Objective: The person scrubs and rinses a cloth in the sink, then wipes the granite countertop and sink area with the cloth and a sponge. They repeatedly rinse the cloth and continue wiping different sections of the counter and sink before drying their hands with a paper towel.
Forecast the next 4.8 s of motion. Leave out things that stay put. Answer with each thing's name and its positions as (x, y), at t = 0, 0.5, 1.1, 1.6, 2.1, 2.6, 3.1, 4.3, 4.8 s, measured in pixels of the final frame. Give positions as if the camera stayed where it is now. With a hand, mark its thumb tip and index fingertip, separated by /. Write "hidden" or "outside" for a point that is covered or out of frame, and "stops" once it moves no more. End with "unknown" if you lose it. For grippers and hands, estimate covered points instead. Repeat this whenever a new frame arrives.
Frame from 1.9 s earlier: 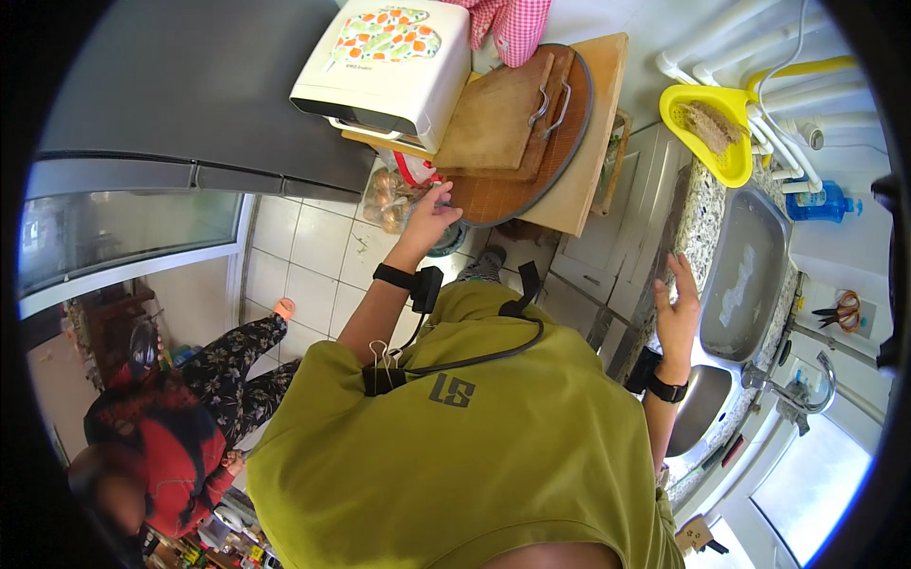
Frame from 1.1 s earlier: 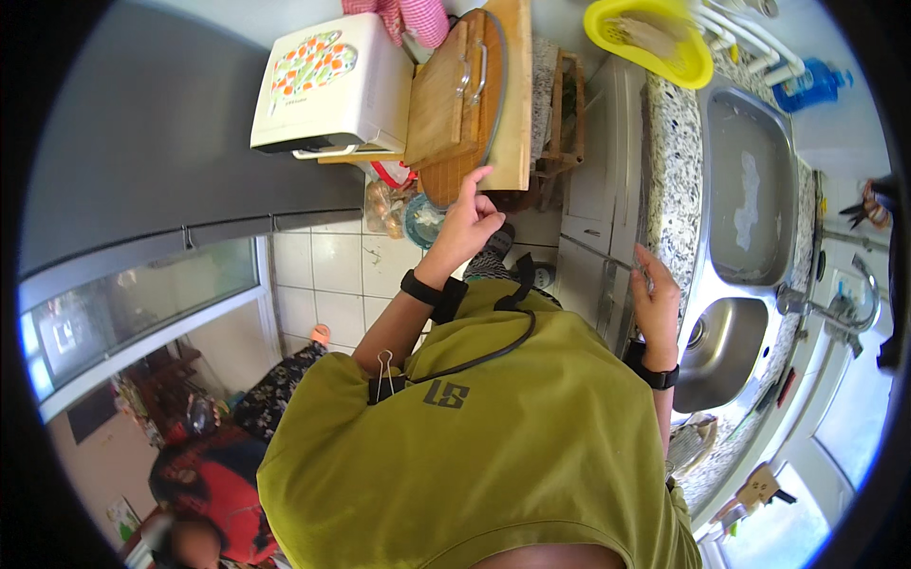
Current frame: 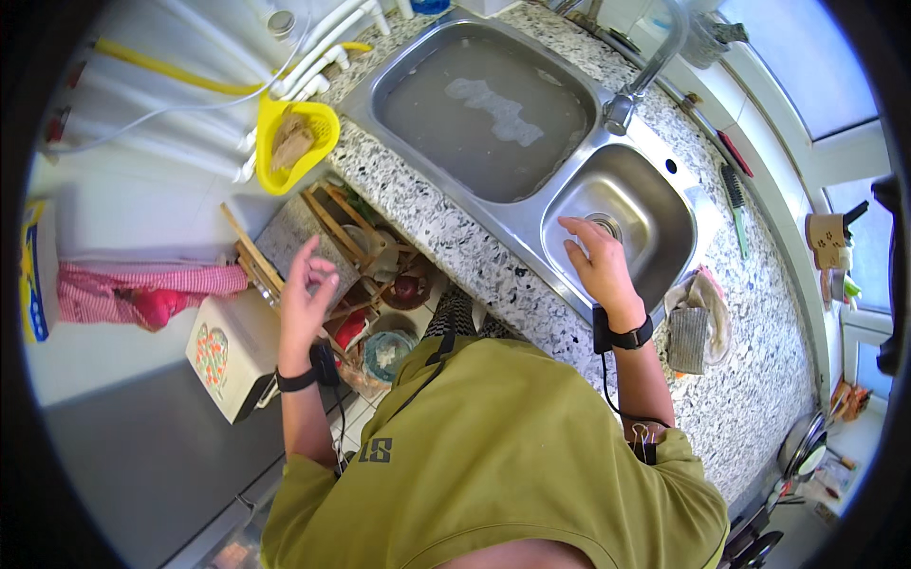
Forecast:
left hand: (336, 277)/(318, 237) (465, 86)/(468, 81) (417, 109)/(426, 100) (429, 94)/(438, 89) (422, 92)/(431, 87) (424, 84)/(433, 79) (433, 85)/(439, 82) (458, 146)/(468, 142) (451, 147)/(470, 137)
right hand: (571, 244)/(566, 222) (516, 142)/(512, 128) (479, 134)/(484, 131) (480, 131)/(485, 125) (477, 128)/(482, 125) (475, 137)/(478, 130) (476, 126)/(479, 126) (646, 208)/(652, 213) (700, 198)/(681, 181)

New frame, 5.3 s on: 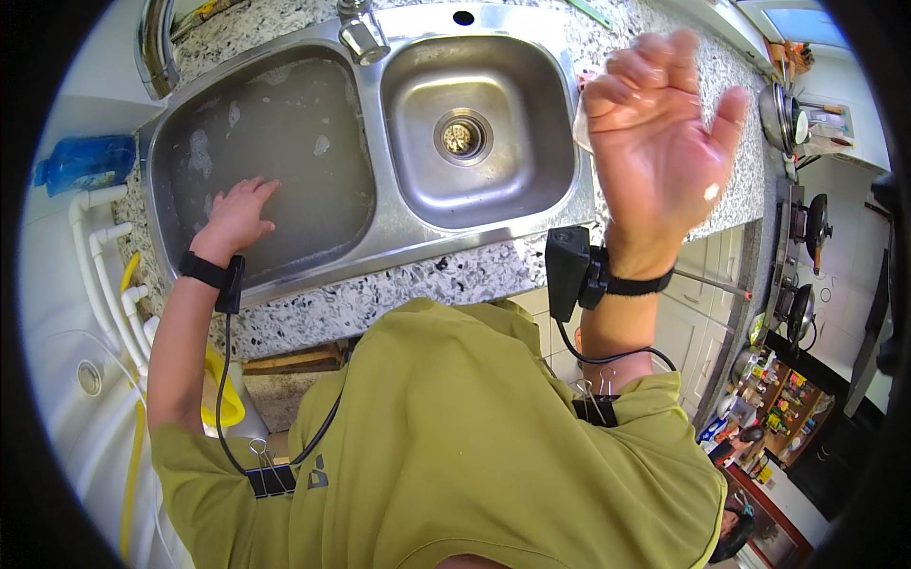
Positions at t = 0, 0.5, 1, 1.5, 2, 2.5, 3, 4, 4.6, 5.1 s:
left hand: (265, 232)/(272, 183) (269, 231)/(272, 186) (277, 198)/(264, 164) (283, 294)/(251, 274) outside outside outside outside (243, 568)/(236, 563) outside
right hand: (723, 91)/(677, 45) (457, 132)/(462, 117) (646, 58)/(623, 45) (435, 99)/(430, 83) (315, 168)/(298, 158) (291, 233)/(273, 225) (315, 245)/(297, 239) (315, 280)/(293, 273) (290, 330)/(268, 333) (289, 347)/(272, 353)

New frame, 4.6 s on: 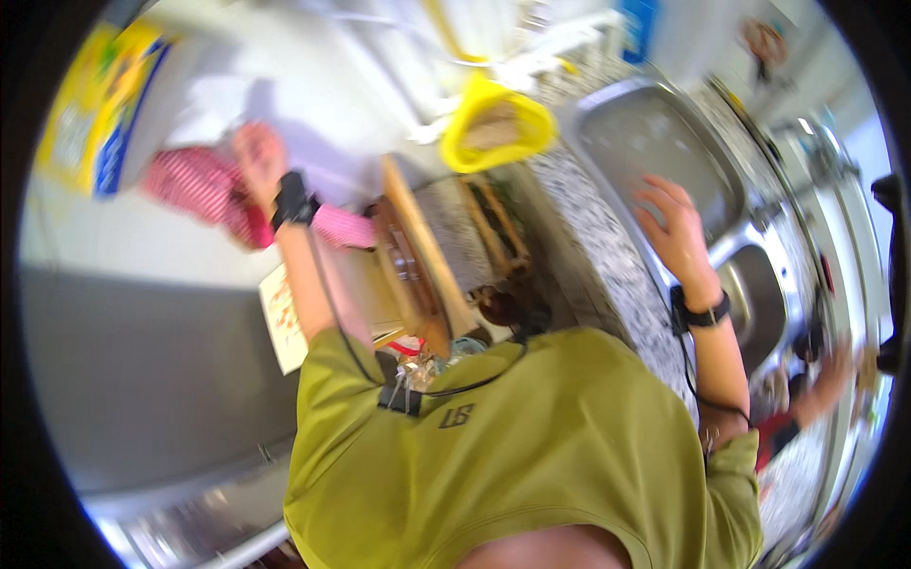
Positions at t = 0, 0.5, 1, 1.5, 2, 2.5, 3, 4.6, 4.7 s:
white paper towel: (221, 102) (213, 109) (341, 134) (599, 218) (620, 229) (621, 233) (623, 218) (594, 225) (590, 210)
left hand: (242, 143)/(248, 136) (205, 135)/(207, 113) (353, 155)/(343, 146) (587, 210)/(617, 205) (632, 246)/(627, 261) (633, 251)/(630, 264) (633, 260)/(645, 246) (609, 228)/(619, 221) (590, 251)/(593, 231)
right hand: (643, 213)/(639, 195) (627, 214)/(620, 199) (640, 154)/(628, 136) (644, 128)/(628, 124) (623, 128)/(620, 129) (619, 129)/(615, 131) (643, 131)/(634, 131) (545, 172)/(534, 163) (508, 222)/(489, 215)

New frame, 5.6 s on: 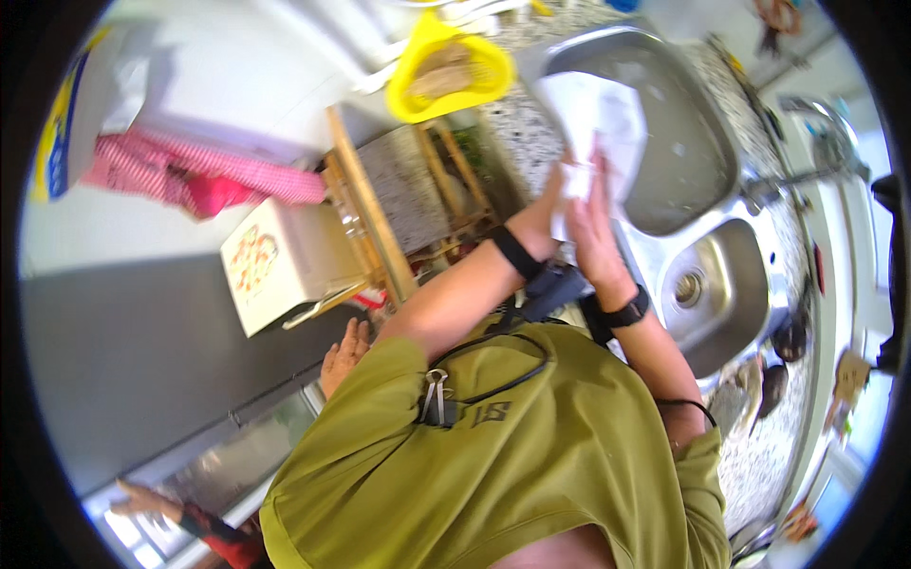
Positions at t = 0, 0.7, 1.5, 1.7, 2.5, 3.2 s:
white paper towel: (595, 131) (580, 123) (549, 21) (539, 37) (558, 37) (558, 37)
left hand: (595, 159)/(608, 152) (600, 146)/(616, 144) (540, 26)/(530, 24) (526, 25)/(526, 18) (677, 163)/(682, 182) (693, 177)/(704, 194)
right hand: (574, 197)/(593, 141) (620, 169)/(618, 144) (708, 214)/(710, 195) (697, 202)/(698, 182) (669, 72)/(663, 68) (697, 73)/(707, 70)

